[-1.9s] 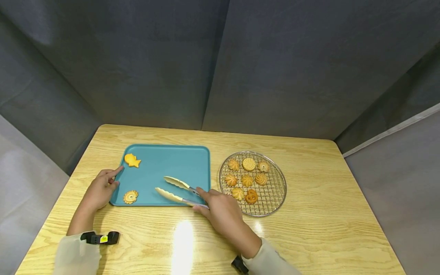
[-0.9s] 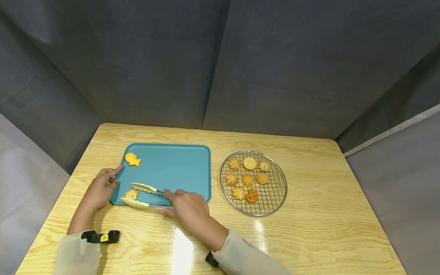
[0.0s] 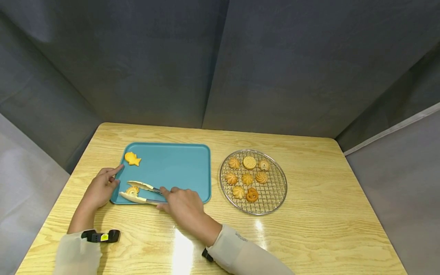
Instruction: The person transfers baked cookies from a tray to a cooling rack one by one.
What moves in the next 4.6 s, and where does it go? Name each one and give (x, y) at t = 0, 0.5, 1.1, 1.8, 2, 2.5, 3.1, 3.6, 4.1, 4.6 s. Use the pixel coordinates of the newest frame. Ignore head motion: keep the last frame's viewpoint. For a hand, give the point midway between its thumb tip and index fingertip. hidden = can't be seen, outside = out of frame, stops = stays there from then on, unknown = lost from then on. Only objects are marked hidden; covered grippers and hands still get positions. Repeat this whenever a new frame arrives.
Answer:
metal tongs with cream tips: (150, 195) (152, 194) (160, 190) (172, 190) (176, 190) (188, 191) (211, 191) (242, 195) (272, 201) (286, 209)
round swirl cookie with dark center dot: (133, 191) (134, 190) (143, 185) (154, 183) (158, 183) (170, 181) (193, 180) (224, 179) (255, 183) (270, 191)
right hand: (167, 196) (168, 195) (176, 192) (188, 191) (192, 192) (204, 193) (226, 196) (255, 199) (285, 207) (298, 214)

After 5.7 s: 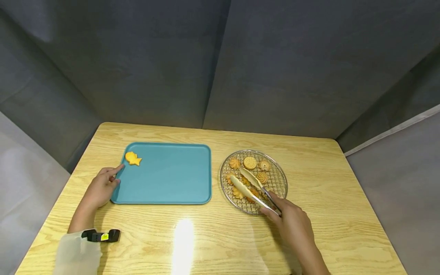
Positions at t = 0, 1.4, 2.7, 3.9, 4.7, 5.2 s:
metal tongs with cream tips: (256, 192) (173, 174) (153, 164) (167, 168) (179, 171) (189, 173)
fish-shaped yellow cookie: (133, 158) (133, 158) (136, 157) (150, 160) (160, 162) (170, 163)
right hand: (270, 197) (189, 175) (169, 166) (184, 169) (197, 173) (206, 177)

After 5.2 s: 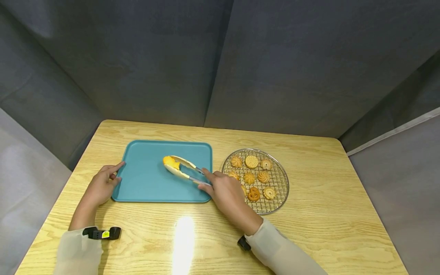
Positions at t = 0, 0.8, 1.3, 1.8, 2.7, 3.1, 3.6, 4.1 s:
metal tongs with cream tips: (190, 172) (209, 176) (222, 176) (233, 178) (265, 185) (276, 188) (291, 194) (297, 198)
fish-shaped yellow cookie: (171, 162) (190, 163) (202, 162) (213, 162) (245, 164) (258, 166) (275, 171) (279, 176)
right hand: (207, 176) (226, 181) (237, 182) (248, 184) (277, 192) (288, 195) (303, 200) (308, 204)

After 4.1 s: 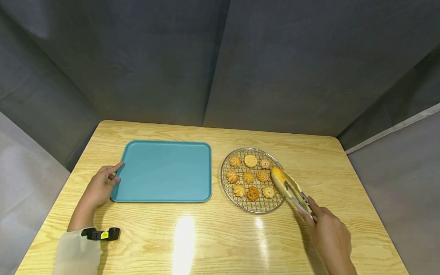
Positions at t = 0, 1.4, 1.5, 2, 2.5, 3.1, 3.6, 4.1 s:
metal tongs with cream tips: (296, 197) (305, 195) (305, 194) (310, 192) (311, 186) (312, 183) (311, 182) (308, 182)
right hand: (307, 202) (313, 201) (315, 200) (319, 196) (320, 191) (322, 191) (321, 189) (319, 188)

